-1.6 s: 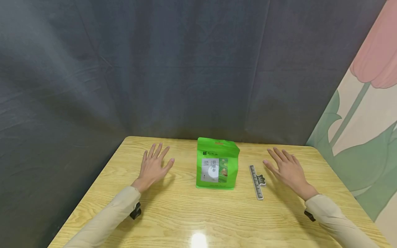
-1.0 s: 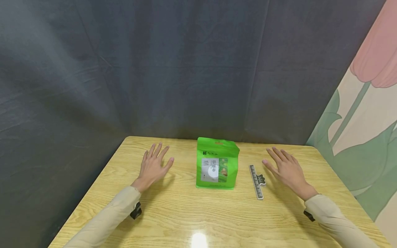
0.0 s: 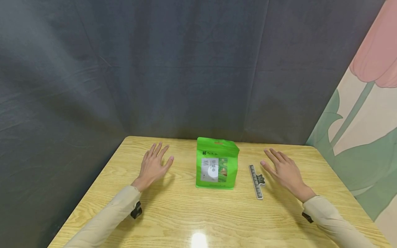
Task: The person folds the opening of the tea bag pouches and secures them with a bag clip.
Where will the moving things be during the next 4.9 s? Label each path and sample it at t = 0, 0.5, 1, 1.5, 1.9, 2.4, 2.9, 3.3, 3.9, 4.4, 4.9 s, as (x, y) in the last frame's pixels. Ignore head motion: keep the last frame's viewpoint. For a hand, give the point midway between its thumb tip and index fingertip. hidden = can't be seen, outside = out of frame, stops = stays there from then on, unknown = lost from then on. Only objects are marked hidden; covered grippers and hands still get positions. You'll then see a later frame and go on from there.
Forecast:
right hand: (268, 158) (267, 157) (265, 158) (265, 156) (264, 155) (264, 154) (261, 152) (259, 151) (257, 150) (254, 149) (251, 147)

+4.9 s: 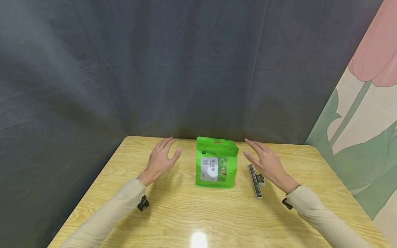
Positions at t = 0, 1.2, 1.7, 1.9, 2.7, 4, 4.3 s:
left hand: (183, 144) (187, 142) (189, 141) (190, 141) (197, 139) (207, 137) (210, 138)
right hand: (250, 146) (243, 144) (241, 143) (240, 143) (237, 145) stops

